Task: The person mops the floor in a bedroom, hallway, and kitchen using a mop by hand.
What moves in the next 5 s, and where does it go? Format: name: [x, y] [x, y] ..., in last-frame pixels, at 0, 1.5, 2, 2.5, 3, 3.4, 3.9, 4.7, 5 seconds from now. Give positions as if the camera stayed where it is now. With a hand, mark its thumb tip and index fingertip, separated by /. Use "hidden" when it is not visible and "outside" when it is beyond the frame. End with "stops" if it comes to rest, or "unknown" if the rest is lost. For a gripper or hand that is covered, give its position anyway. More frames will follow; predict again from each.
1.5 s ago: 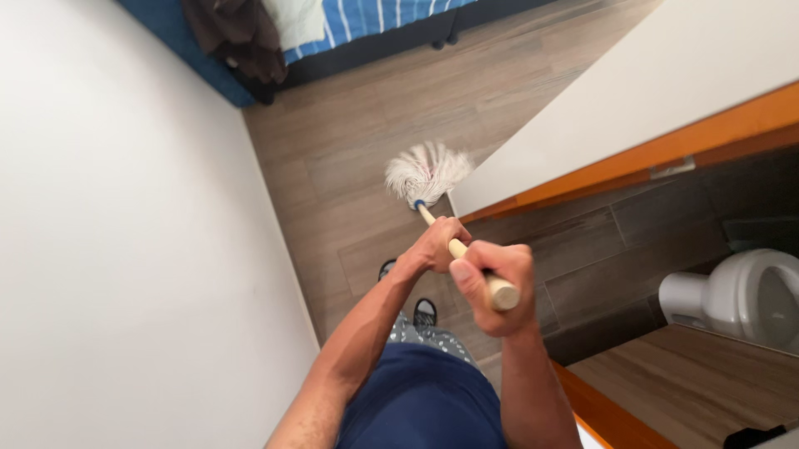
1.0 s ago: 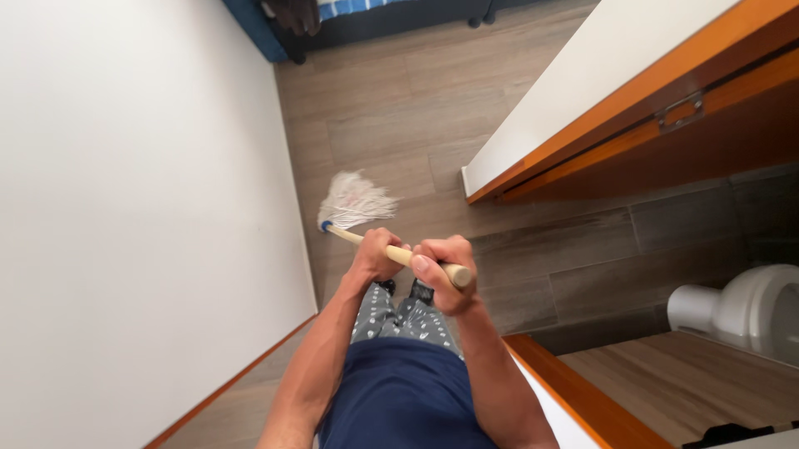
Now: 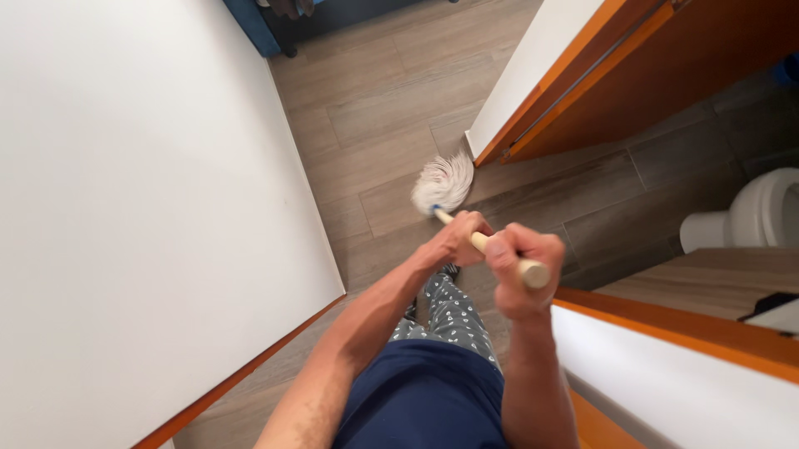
white string mop with wooden handle: [444, 217] [614, 307] [517, 332] [425, 347] outside outside outside outside outside
left hand: [486, 249]/[484, 245] [596, 330]/[589, 326] [513, 385]/[517, 381] [454, 367]/[452, 364] outside outside outside outside outside
right hand: [490, 237]/[501, 265] [611, 379]/[613, 403] outside [540, 442]/outside outside outside outside outside outside

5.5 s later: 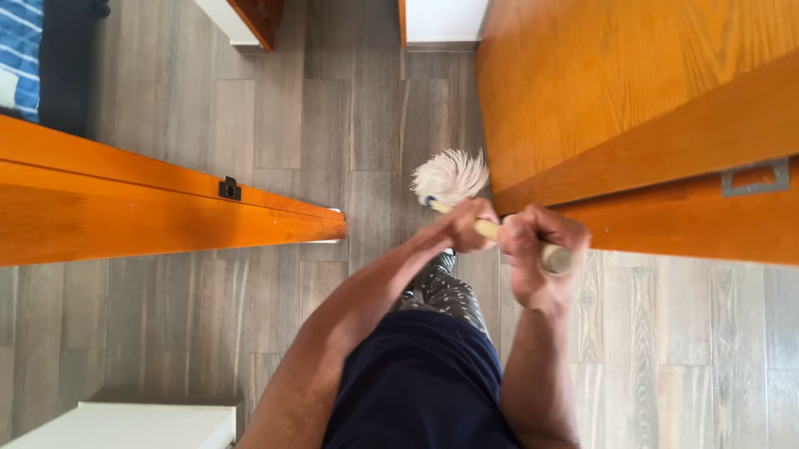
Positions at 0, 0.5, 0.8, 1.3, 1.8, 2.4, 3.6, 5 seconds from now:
white string mop with wooden handle: [441, 207] [353, 219] [392, 261] [534, 292] [450, 324] [419, 393] [742, 416] outside
left hand: [489, 238]/[482, 241] [409, 231]/[400, 245] [457, 267]/[455, 271] [566, 303]/[549, 305] [488, 316]/[481, 324] [483, 363]/[471, 382] [719, 397]/[687, 393] outside
right hand: [515, 222]/[526, 257] [409, 274]/[414, 284] [459, 314]/[454, 318] [566, 372]/[585, 396] [542, 387]/[547, 399] outside outside outside

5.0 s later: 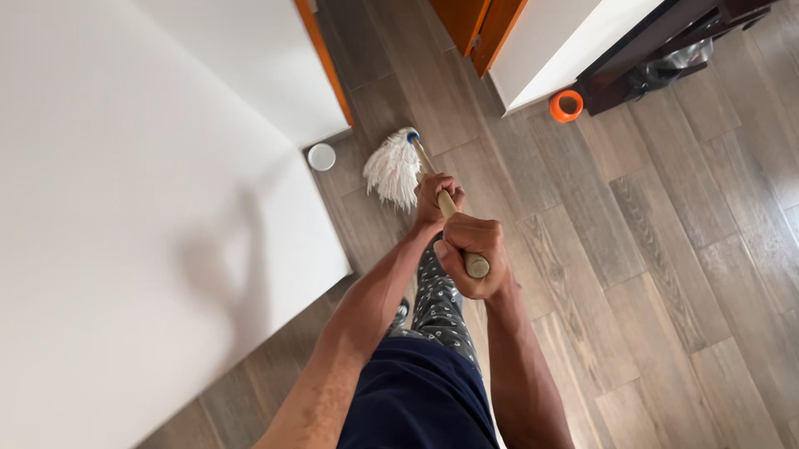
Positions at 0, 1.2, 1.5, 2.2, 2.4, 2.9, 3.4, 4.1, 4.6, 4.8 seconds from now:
white string mop with wooden handle: [428, 166] [485, 150] [416, 204] [534, 233] [587, 239] [617, 305] [650, 436] outside [520, 365] [483, 338]
left hand: [460, 189]/[444, 195] [512, 213]/[510, 214] [469, 239]/[473, 237] [569, 254]/[548, 267] [594, 275]/[569, 273] [596, 355]/[570, 340] outside/[593, 437] outside [496, 389]/[493, 388] [478, 368]/[470, 363]
right hand: [443, 247]/[460, 257] [563, 186]/[556, 225] [526, 232]/[519, 268] [634, 320]/[630, 341] [638, 337]/[647, 360] [679, 416]/[658, 438] outside outside outside outside

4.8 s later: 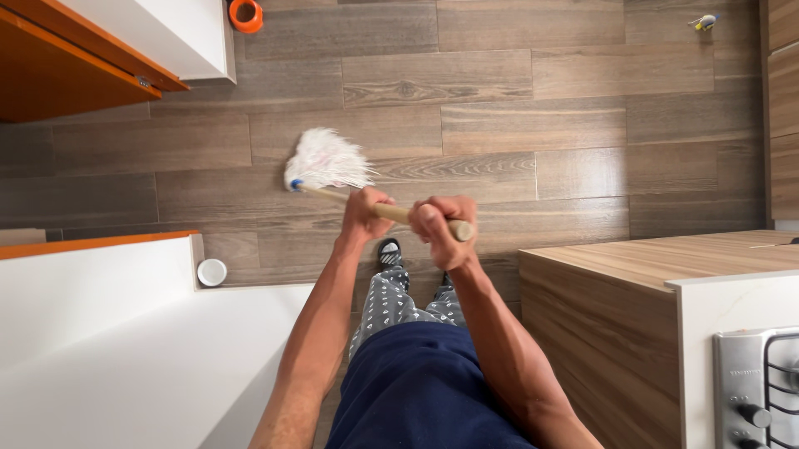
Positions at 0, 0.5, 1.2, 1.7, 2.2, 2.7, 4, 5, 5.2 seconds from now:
white string mop with wooden handle: [335, 197] [447, 240] [571, 268] [440, 311] [410, 373] [565, 408] outside outside outside
left hand: [394, 207]/[388, 213] [493, 238]/[472, 252] [576, 294]/[564, 288] [493, 316]/[484, 316] [456, 337]/[441, 348] [594, 388]/[568, 388] outside outside outside
right hand: [427, 204]/[435, 235] [557, 301]/[575, 314] [613, 345]/[616, 368] [589, 383]/[579, 400] [512, 432]/[522, 447] outside outside outside outside

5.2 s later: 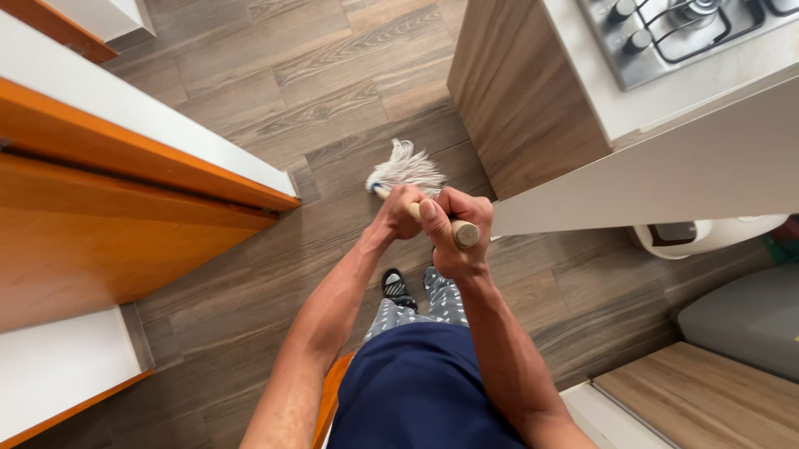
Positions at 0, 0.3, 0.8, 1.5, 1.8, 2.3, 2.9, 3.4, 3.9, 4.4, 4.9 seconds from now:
white string mop with wooden handle: [383, 193] [328, 237] [405, 276] [527, 272] [463, 292] [390, 366] [542, 398] outside outside outside outside
left hand: [433, 216]/[431, 215] [389, 231]/[384, 241] [458, 246]/[444, 261] [509, 272]/[512, 267] [478, 291]/[472, 291] [434, 347]/[425, 349] [574, 359]/[551, 369] [624, 447]/[621, 433] [496, 434]/[495, 434] [533, 448]/outside [682, 427]/[662, 430]
right hand: [422, 197]/[444, 227] [392, 236]/[409, 261] [479, 289]/[497, 308] [492, 342]/[516, 356] [468, 385]/[484, 391] [480, 422]/[492, 434] outside outside outside outside outside

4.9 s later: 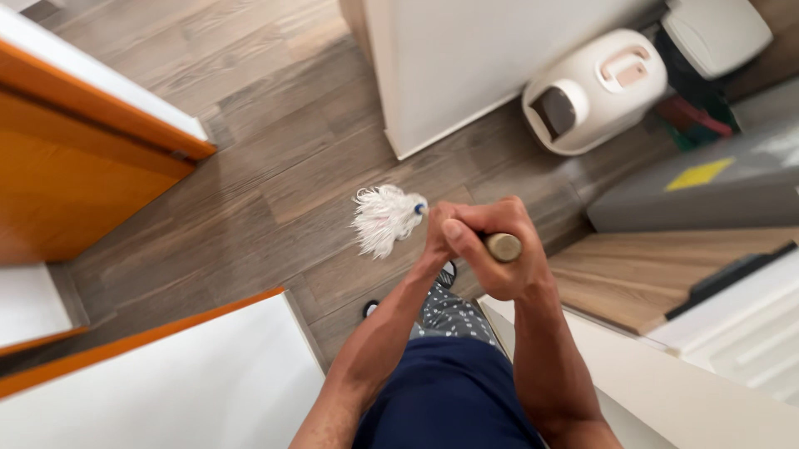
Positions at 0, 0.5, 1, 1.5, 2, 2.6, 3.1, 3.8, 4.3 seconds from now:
white string mop with wooden handle: [423, 210] [546, 141] [609, 129] [678, 115] [786, 70] outside outside [757, 145] [689, 122]
left hand: [479, 217]/[464, 225] [563, 181]/[534, 186] [598, 205]/[577, 187] [651, 189]/[637, 184] [736, 134]/[706, 129] [783, 122]/[766, 112] [745, 141]/[733, 124] [691, 233]/[685, 226] [653, 204]/[641, 203]
right hand: [455, 221]/[469, 247] [575, 171]/[582, 199] [667, 127]/[654, 161] [720, 74]/[699, 106] outside outside outside outside outside/[790, 160]

